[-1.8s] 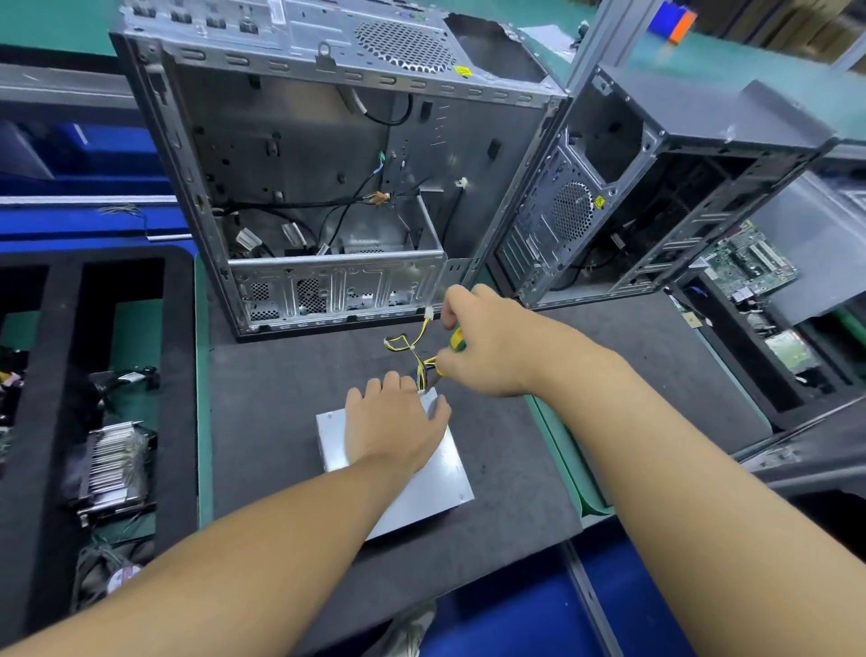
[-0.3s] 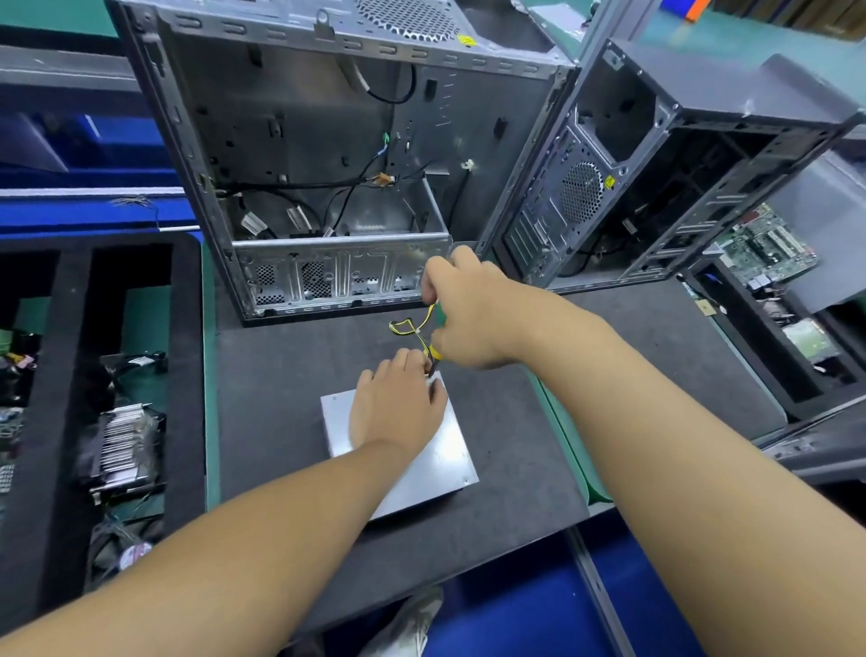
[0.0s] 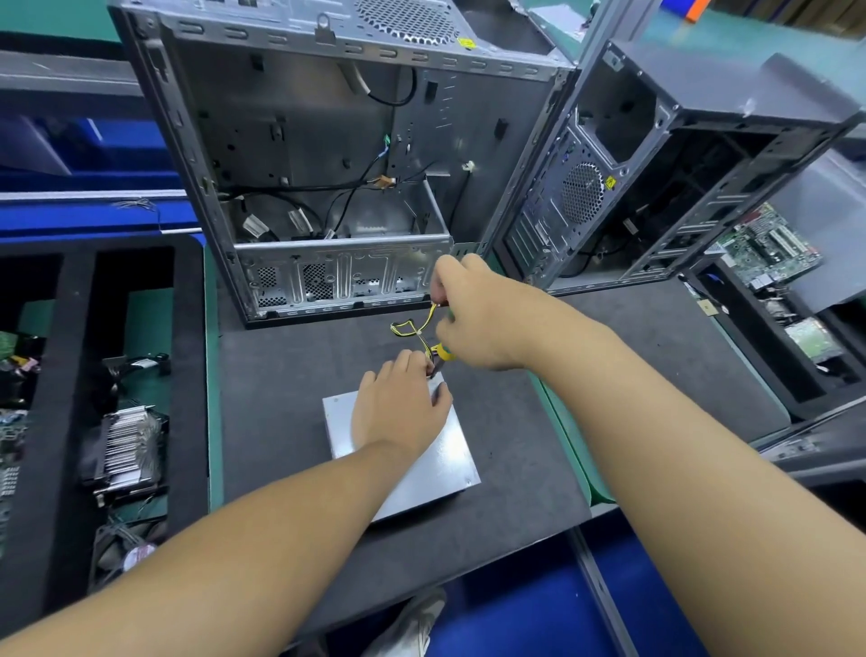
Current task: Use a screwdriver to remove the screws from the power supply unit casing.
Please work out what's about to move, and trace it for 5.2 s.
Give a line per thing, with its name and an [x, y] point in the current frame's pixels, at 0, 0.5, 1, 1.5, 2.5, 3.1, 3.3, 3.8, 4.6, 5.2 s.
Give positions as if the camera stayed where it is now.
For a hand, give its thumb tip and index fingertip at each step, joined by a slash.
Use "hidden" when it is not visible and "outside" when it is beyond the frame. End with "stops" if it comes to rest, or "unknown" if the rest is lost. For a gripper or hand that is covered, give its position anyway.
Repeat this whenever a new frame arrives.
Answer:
green and yellow screwdriver: [440, 351] [447, 349] [454, 351] [448, 344] [454, 344] [448, 345] [450, 343] [452, 340] [455, 337] [404, 327]
left hand: [435, 379]/[424, 378] [438, 383]/[424, 380] [441, 384]/[419, 380] [440, 384]/[422, 378] [426, 377]/[425, 375] [435, 382]/[427, 375] [436, 383]/[427, 376] [433, 381]/[427, 375] [430, 371]/[430, 369] [344, 385]/[346, 384]
right hand: [446, 318]/[446, 306] [440, 331]/[460, 304] [446, 288]/[473, 290] [453, 303]/[455, 296] [453, 298]/[473, 298] [458, 316]/[445, 303] [433, 293]/[462, 299] [457, 303]/[454, 289] [455, 299]/[445, 292] [407, 296]/[406, 305]

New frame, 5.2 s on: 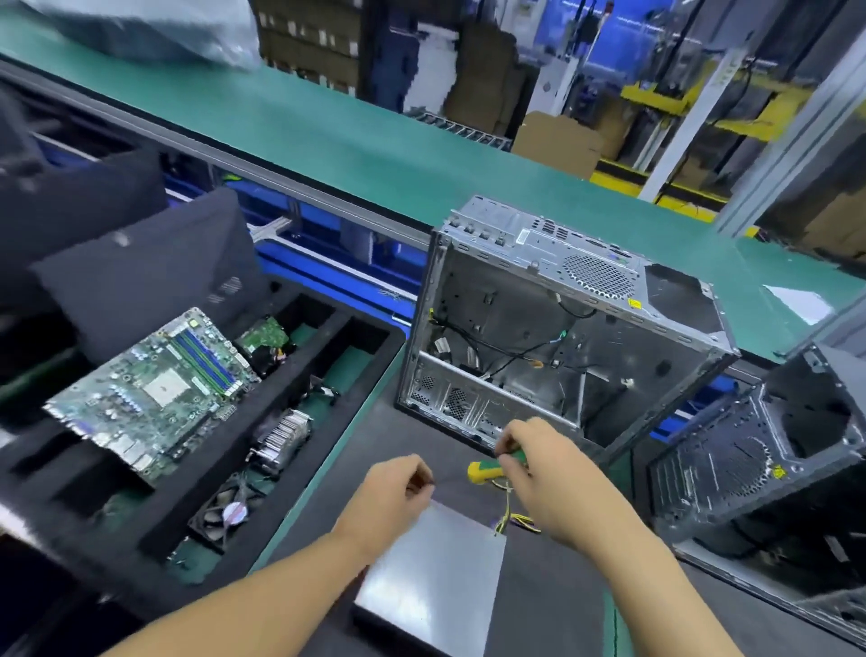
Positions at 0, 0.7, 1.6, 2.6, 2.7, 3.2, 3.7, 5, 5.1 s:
green and yellow screwdriver: [487, 469] [373, 482] [442, 461] [441, 538] [438, 540] [404, 555] [397, 556] [386, 558] [384, 562]
left hand: [427, 489]/[428, 488] [203, 516]/[211, 526] [387, 509]/[392, 481] [409, 597]/[405, 478] [412, 589]/[403, 477] [362, 616]/[392, 571] [362, 613]/[372, 606] [367, 608]/[361, 597] [366, 611]/[362, 599]
right hand: [502, 448]/[498, 454] [399, 465]/[396, 479] [463, 434]/[462, 440] [441, 493]/[454, 497] [440, 494]/[453, 499] [403, 512]/[414, 511] [394, 512]/[412, 511] [378, 518]/[395, 510] [373, 528]/[393, 518]

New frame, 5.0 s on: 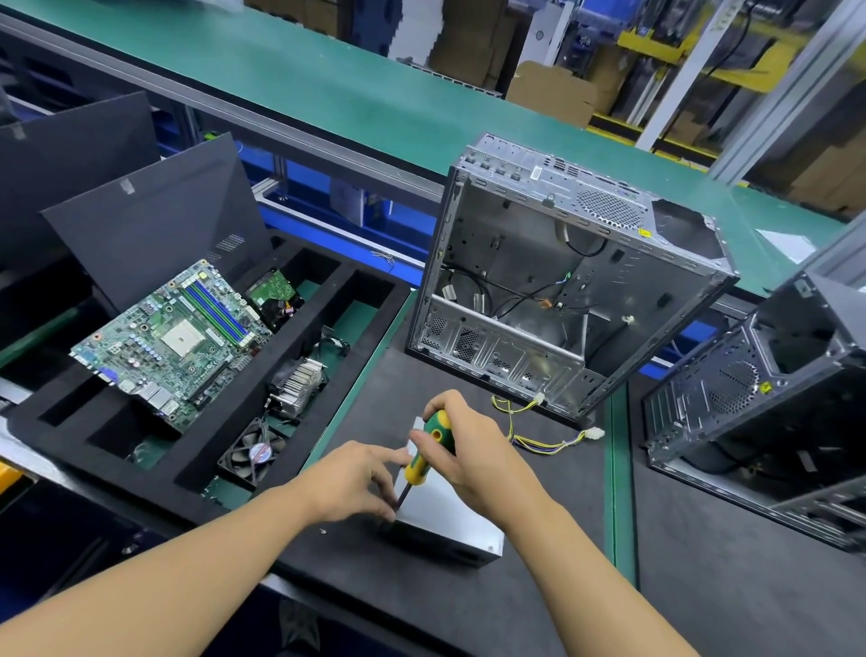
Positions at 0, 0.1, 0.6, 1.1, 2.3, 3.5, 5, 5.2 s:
green and yellow screwdriver: [421, 462] [419, 465] [418, 479] [410, 479] [404, 484] [396, 486] [404, 487] [407, 494]
left hand: [397, 517]/[391, 508] [397, 519]/[392, 510] [398, 525]/[394, 506] [392, 518]/[387, 513] [395, 513]/[390, 515] [381, 522]/[394, 498] [348, 489]/[423, 468] [342, 485]/[419, 465]
right hand: [411, 429]/[425, 422] [407, 437]/[424, 428] [407, 449]/[446, 450] [400, 457]/[436, 453] [413, 439]/[440, 444] [402, 455]/[419, 451] [414, 474]/[418, 442] [411, 447]/[428, 445]

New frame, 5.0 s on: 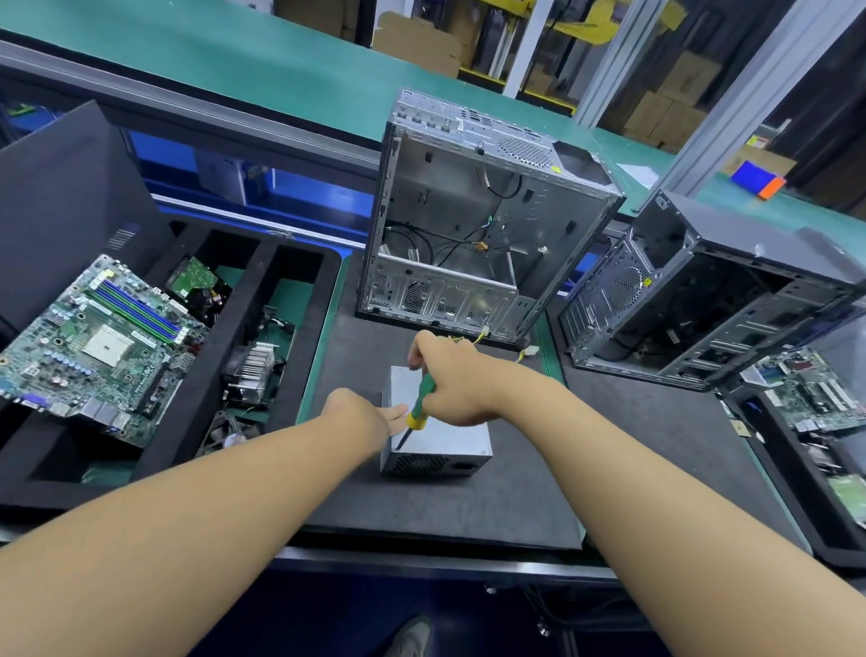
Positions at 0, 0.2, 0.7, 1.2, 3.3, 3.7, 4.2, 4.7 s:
left hand: [353, 439]/[413, 405] [347, 437]/[408, 404] [362, 447]/[389, 419] [350, 454]/[403, 410] [369, 453]/[395, 416] [352, 455]/[407, 407] [372, 442]/[398, 415] [358, 454]/[404, 416]
right hand: [426, 397]/[421, 373] [417, 378]/[429, 374] [417, 375]/[427, 372] [415, 396]/[415, 377] [412, 367]/[438, 372] [420, 371]/[441, 371] [429, 401]/[424, 383] [407, 397]/[427, 380]

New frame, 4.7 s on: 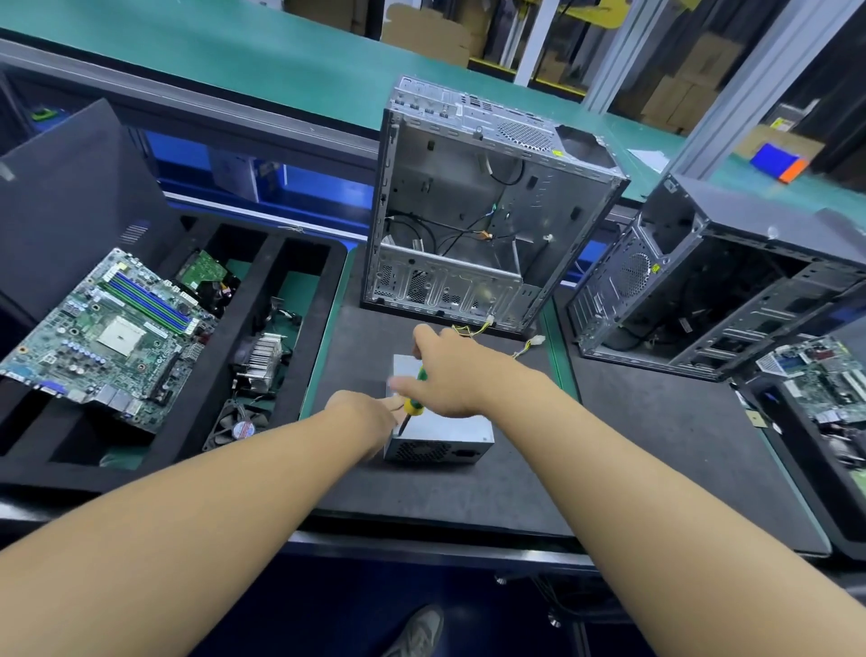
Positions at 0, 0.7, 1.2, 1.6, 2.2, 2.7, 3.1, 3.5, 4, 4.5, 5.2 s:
left hand: [359, 440]/[406, 403] [357, 444]/[408, 405] [355, 437]/[412, 400] [355, 439]/[413, 397] [387, 438]/[403, 420] [397, 435]/[400, 433] [395, 436]/[398, 430] [397, 431]/[397, 429] [398, 433]/[398, 429] [398, 436]/[396, 432] [402, 430]/[400, 430]
right hand: [403, 382]/[424, 365] [419, 389]/[423, 366] [416, 359]/[443, 356] [427, 366]/[440, 373] [427, 386]/[429, 362] [414, 370]/[429, 364] [411, 371]/[424, 362] [408, 359]/[424, 353] [418, 355]/[437, 354] [426, 368]/[422, 355] [428, 378]/[427, 367]

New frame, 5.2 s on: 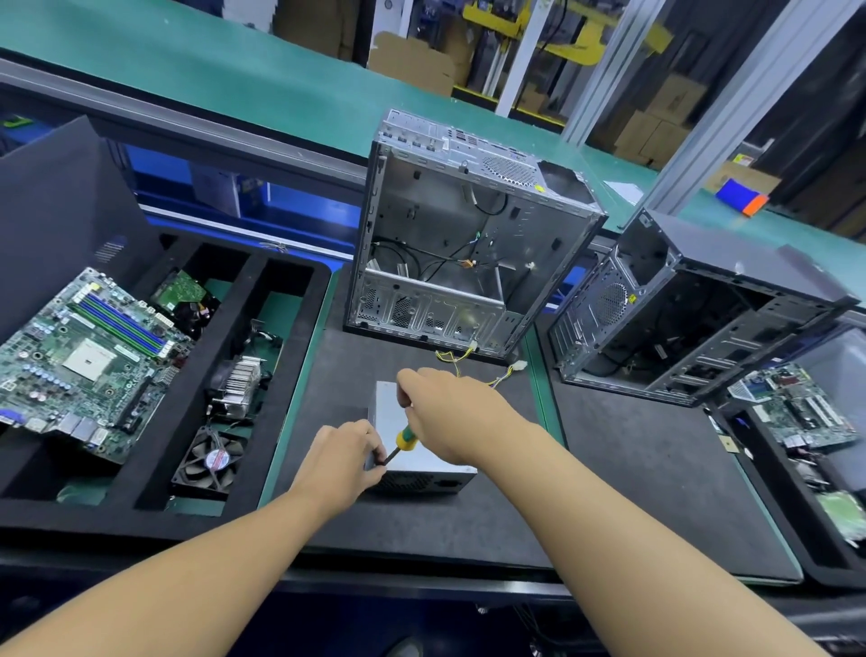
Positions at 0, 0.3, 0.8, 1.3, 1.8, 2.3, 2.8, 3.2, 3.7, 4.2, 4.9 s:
green and yellow screwdriver: [406, 439] [409, 434] [420, 412] [384, 410] [382, 407] [459, 411] [505, 438] [499, 436] [508, 435] [506, 437] [502, 441]
left hand: [384, 462]/[382, 462] [387, 457]/[385, 457] [333, 425]/[333, 424] [165, 453]/[167, 462] [202, 427]/[218, 442] [410, 485]/[412, 396] [454, 471]/[475, 456] [470, 475]/[470, 476] [473, 475]/[468, 469] [466, 475]/[468, 464] [474, 466]/[472, 468]
right hand: [413, 412]/[411, 401] [419, 410]/[414, 402] [430, 388]/[429, 383] [378, 372]/[385, 379] [369, 375]/[378, 374] [466, 386]/[477, 381] [508, 411]/[517, 405] [502, 407]/[513, 401] [512, 405]/[527, 403] [509, 418]/[520, 407] [492, 411]/[526, 408]

